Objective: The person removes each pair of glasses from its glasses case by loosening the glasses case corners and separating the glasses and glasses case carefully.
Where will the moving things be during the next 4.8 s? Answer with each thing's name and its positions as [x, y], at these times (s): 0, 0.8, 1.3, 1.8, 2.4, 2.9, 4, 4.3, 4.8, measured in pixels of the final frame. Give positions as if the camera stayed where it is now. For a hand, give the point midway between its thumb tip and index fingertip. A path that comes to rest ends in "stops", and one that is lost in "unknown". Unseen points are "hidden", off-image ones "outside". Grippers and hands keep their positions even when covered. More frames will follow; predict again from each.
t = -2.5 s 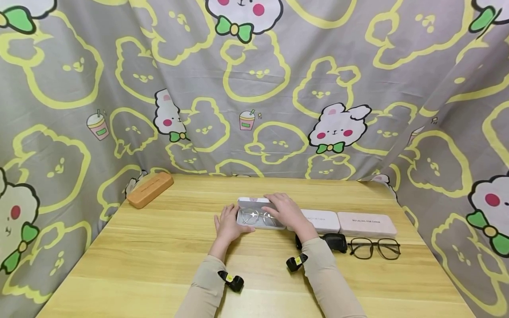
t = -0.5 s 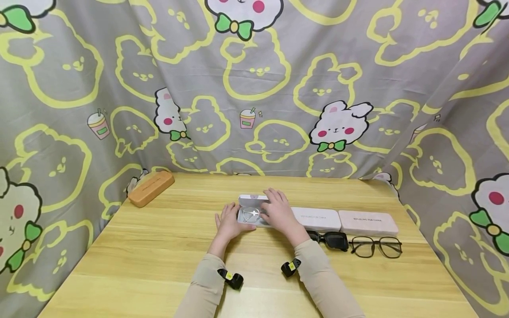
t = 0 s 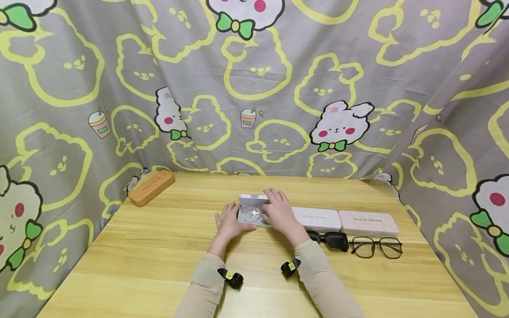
thin gold wire-frame glasses: [258, 215] [258, 215] [259, 215] [259, 213] [259, 211] [259, 211] [260, 218] [260, 222] [261, 228]

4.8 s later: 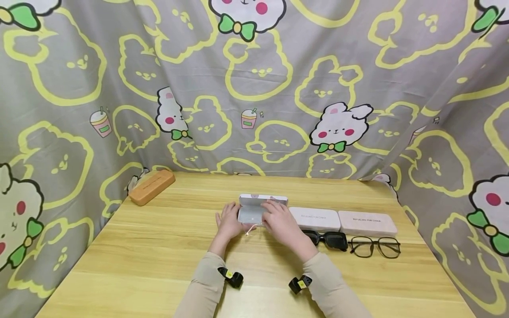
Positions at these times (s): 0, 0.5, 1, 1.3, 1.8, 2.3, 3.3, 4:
thin gold wire-frame glasses: [262, 227] [263, 231] [263, 232] [263, 234] stops

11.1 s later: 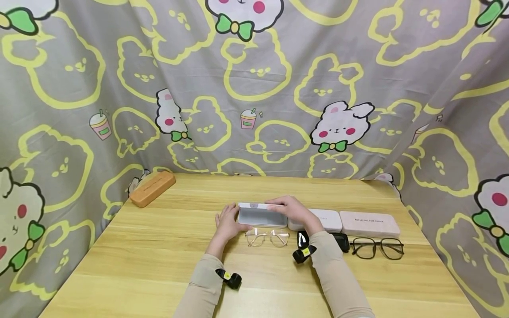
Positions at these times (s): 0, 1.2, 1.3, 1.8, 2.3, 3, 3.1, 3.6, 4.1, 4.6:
right hand: [266, 206] [266, 211] [266, 211] [266, 215] [265, 217] [266, 219] [266, 219] [267, 220] [266, 220] [265, 214]

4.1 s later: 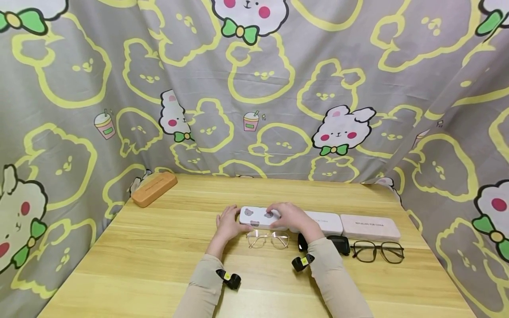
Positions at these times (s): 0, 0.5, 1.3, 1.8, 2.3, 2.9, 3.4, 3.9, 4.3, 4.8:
left hand: [247, 219] [243, 218] [218, 208] [200, 206] [182, 207] [163, 199] [151, 188] [147, 189] [150, 191] [145, 194]
right hand: [268, 222] [267, 215] [258, 210] [246, 212] [232, 214] [215, 212] [202, 210] [193, 208] [190, 205] unknown

